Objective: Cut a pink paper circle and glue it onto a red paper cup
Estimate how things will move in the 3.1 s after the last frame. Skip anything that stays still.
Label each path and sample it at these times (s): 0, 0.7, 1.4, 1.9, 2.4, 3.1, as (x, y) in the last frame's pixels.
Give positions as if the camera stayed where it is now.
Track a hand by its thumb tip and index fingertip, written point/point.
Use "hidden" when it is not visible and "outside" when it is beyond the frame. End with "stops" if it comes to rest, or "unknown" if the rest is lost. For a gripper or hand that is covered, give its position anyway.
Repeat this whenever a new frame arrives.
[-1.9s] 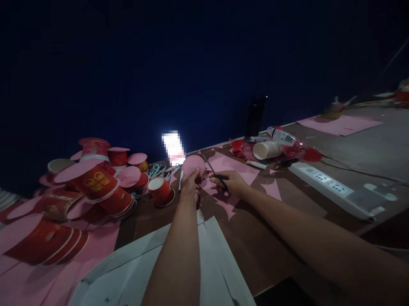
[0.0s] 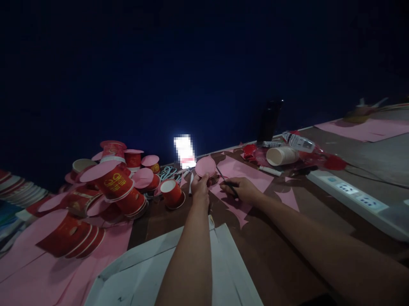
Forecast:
right hand: (221, 187)/(221, 188) (223, 182)/(222, 184) (225, 181)/(222, 180) (226, 182)/(223, 180) (225, 185)/(223, 184) (226, 182)/(223, 179)

